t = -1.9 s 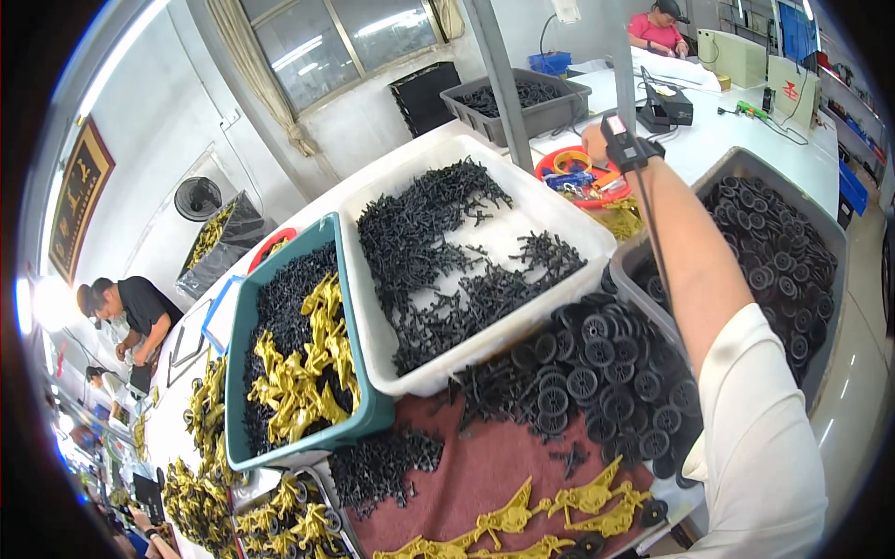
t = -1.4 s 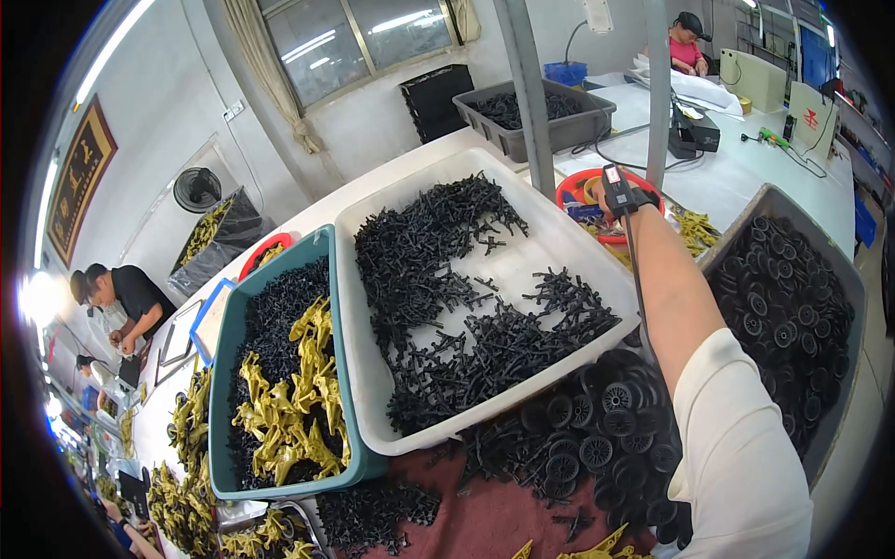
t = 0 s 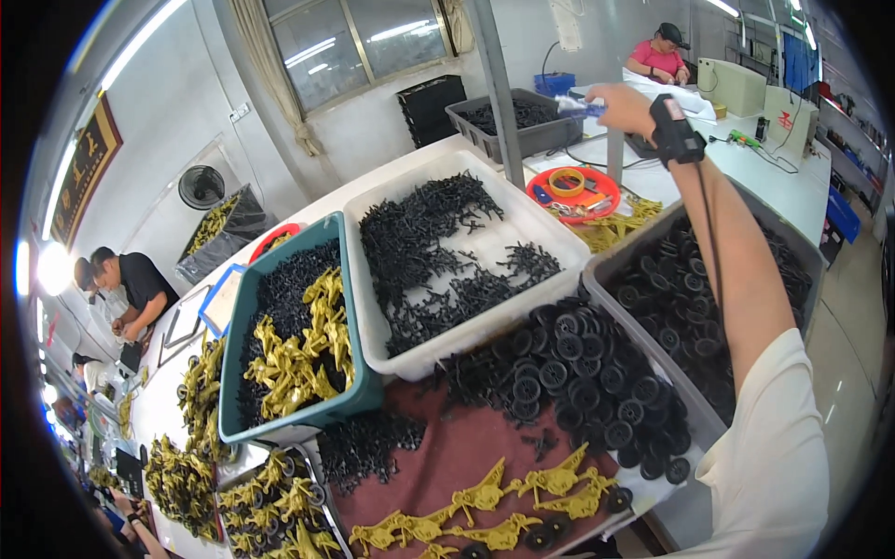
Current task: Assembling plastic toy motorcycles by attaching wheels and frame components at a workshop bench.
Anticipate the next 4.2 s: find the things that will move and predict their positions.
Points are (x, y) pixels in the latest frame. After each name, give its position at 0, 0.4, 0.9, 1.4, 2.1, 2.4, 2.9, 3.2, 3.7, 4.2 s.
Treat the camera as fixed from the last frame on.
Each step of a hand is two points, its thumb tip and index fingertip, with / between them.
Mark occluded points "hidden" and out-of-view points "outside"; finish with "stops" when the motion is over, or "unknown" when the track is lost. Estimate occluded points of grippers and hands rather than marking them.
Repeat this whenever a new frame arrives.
blue and white wrapper packet: (580, 108) (603, 206) outside outside outside outside outside outside outside outside
left hand: (442, 550)/(436, 547) outside outside outside outside outside outside outside outside outside
right hand: (595, 119)/(587, 102) (642, 197)/(611, 171) outside outside outside outside outside outside outside outside

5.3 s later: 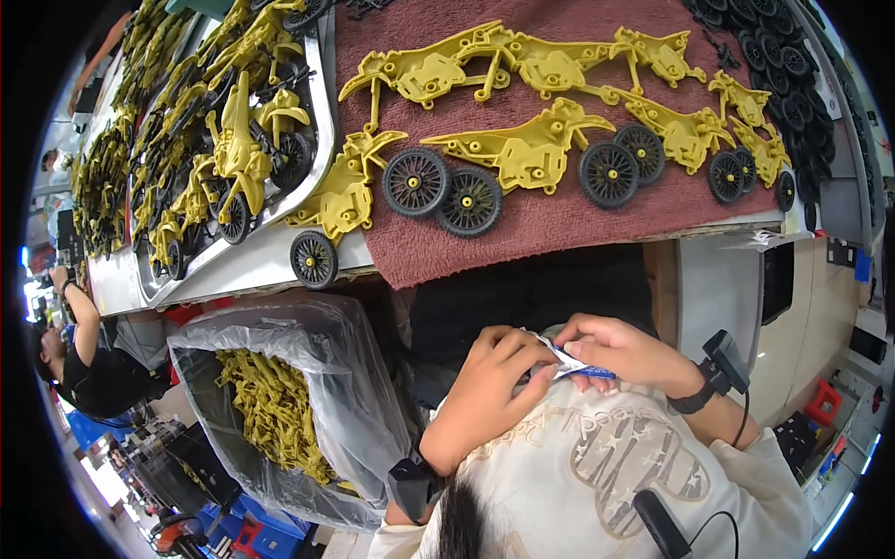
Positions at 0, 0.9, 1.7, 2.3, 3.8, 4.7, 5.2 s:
blue and white wrapper packet: (571, 365) (581, 375) (575, 364) (641, 353) hidden hidden hidden
left hand: (544, 376)/(551, 358) (550, 391)/(546, 377) (557, 376)/(551, 362) (566, 373)/(568, 361) (542, 105)/(532, 84) (545, 211)/(552, 194) (568, 244)/(577, 249)
right hand: (568, 347)/(557, 351) (577, 401)/(566, 365) (579, 377)/(570, 344) (615, 378)/(608, 350) outside (857, 183)/(853, 172) (857, 200)/(854, 204)

